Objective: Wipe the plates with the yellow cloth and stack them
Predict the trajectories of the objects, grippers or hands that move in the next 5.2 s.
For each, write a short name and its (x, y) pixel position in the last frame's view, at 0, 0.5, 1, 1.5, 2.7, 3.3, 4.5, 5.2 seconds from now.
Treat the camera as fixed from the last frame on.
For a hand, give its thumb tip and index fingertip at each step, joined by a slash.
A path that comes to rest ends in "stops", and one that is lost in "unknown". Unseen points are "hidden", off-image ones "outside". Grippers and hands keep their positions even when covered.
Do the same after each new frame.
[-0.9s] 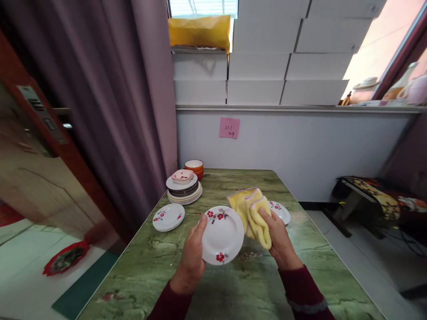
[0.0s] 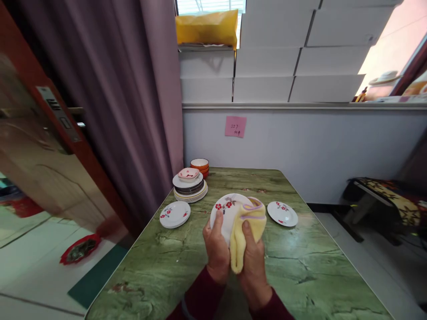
white plate with red flowers: (230, 219) (248, 270) (232, 220) (219, 218) hidden (233, 225) (231, 234) (232, 239)
yellow cloth: (246, 228) (253, 242) (254, 223) (258, 223) (224, 246) (221, 231) (251, 228) (250, 228)
left hand: (224, 210)/(225, 208) (244, 248)/(246, 253) (226, 209)/(227, 206) (208, 211)/(213, 205) unknown
right hand: (245, 220)/(243, 216) (250, 247)/(246, 238) (253, 219)/(249, 215) (259, 219)/(259, 215) (224, 253)/(226, 231) (230, 241)/(224, 226) (245, 234)/(238, 221) (243, 226)/(242, 224)

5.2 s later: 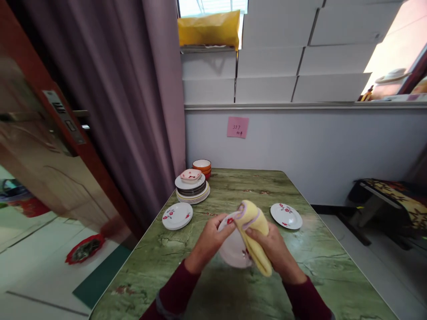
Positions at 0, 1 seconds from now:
white plate with red flowers: (235, 243) (197, 216)
left hand: (240, 228)/(240, 227) (183, 212)/(186, 205)
right hand: (247, 230)/(246, 227) (247, 219)/(249, 215)

